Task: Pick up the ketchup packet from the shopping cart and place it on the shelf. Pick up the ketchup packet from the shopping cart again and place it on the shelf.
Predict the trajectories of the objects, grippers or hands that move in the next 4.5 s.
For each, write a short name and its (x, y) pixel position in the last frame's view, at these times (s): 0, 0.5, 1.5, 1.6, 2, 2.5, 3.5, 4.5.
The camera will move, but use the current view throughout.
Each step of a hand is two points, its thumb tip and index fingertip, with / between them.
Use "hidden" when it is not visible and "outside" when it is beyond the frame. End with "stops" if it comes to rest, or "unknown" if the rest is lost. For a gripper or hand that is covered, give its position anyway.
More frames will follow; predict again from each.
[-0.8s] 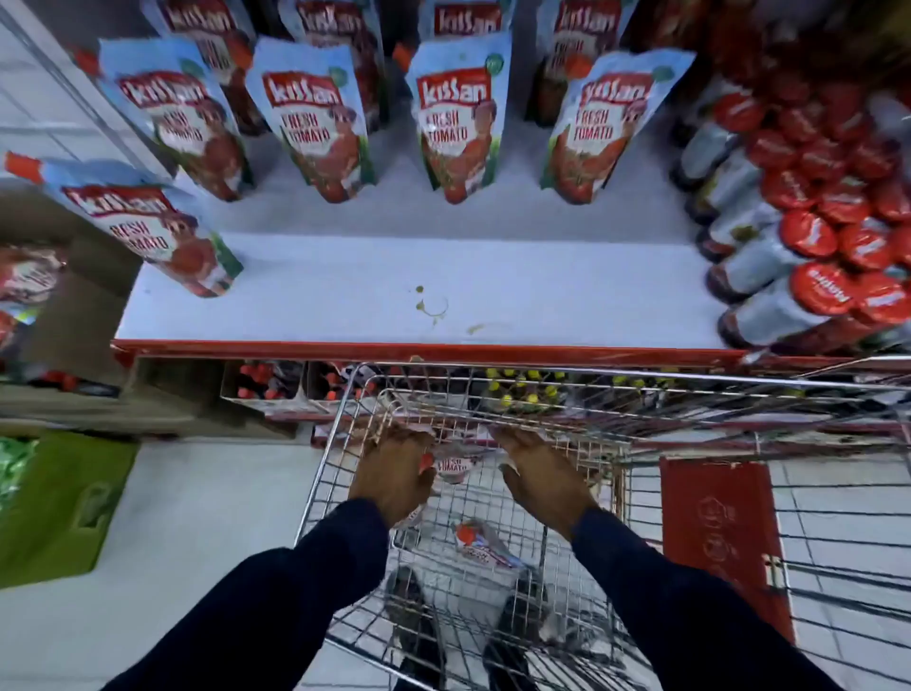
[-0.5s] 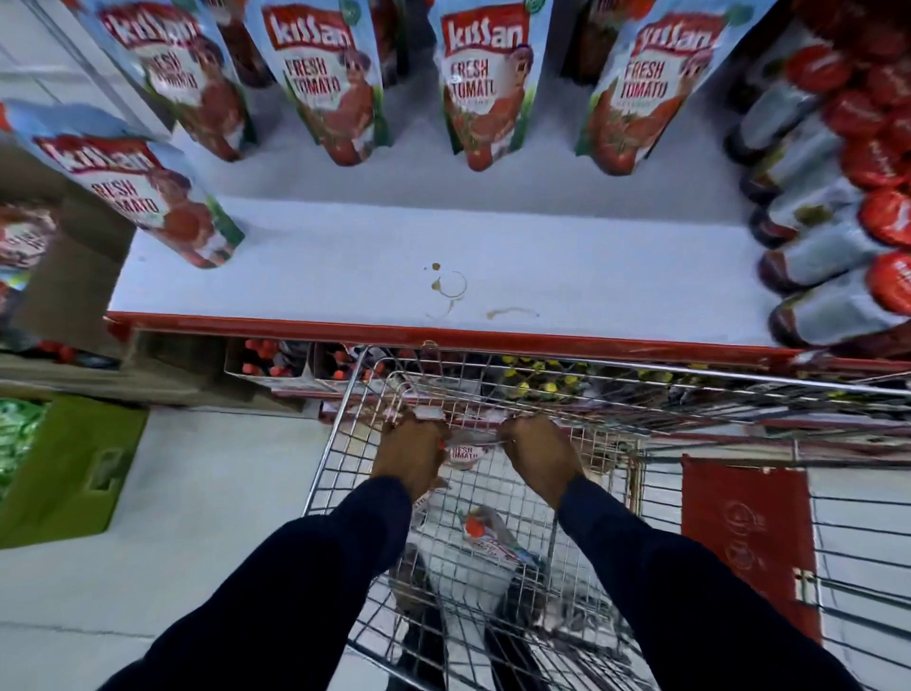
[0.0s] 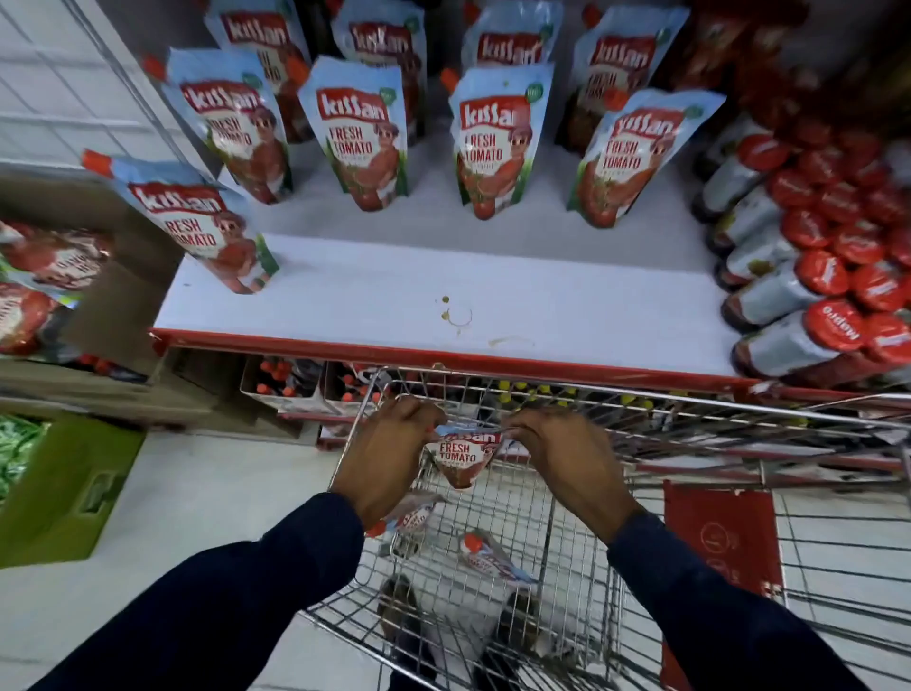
Kissan tomato ketchup pouch: (464, 453) (408, 337) (354, 249) (355, 249) (348, 251) (337, 237) stops
Kissan tomato ketchup pouch: (407, 517) (407, 517) (407, 517) (407, 517) (407, 517) (407, 517) (416, 519) (494, 282)
left hand: (404, 461)/(442, 422) (326, 279)/(353, 254) (252, 189)/(289, 178) (255, 193)/(292, 180) (259, 214)/(286, 165) (367, 470)/(359, 383) (360, 522)/(388, 501) (433, 215)/(462, 197)
right hand: (510, 422)/(501, 427) (475, 270)/(463, 275) (382, 173)/(382, 183) (382, 174)/(381, 186) (377, 207)/(381, 164) (442, 474)/(452, 400) (455, 485)/(450, 492) (588, 208)/(571, 199)

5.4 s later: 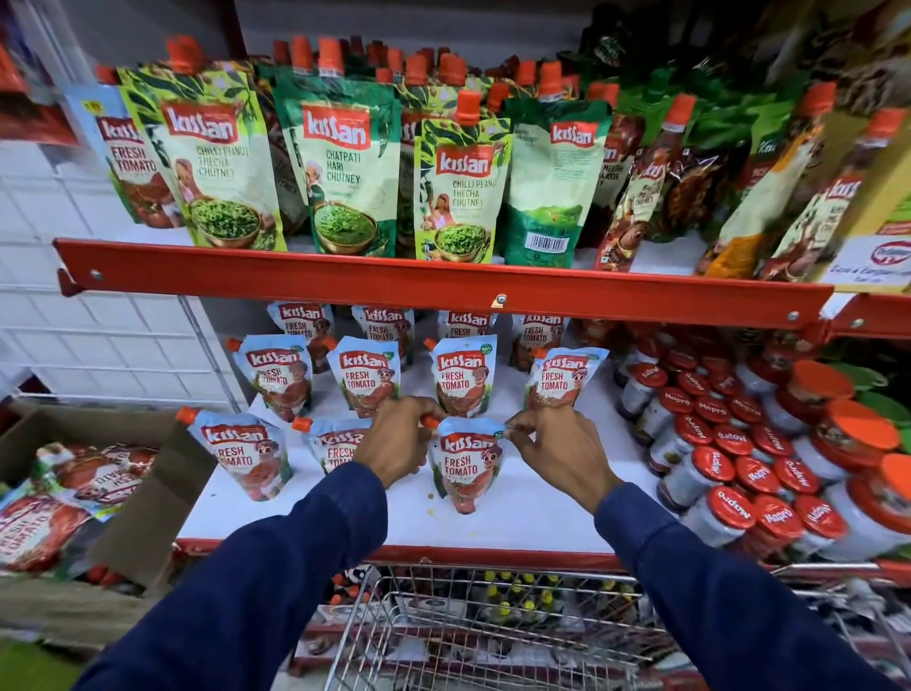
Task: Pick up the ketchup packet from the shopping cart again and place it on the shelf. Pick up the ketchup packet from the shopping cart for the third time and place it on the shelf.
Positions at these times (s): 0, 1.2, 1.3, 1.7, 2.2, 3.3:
Kissan tomato ketchup pouch: outside outside outside outside outside (588, 469)
left hand: (415, 440)/(443, 428) outside/(471, 667) outside outside outside (563, 442)/(573, 433)
right hand: (515, 427)/(508, 425) outside/(550, 660) outside outside outside (646, 430)/(639, 430)

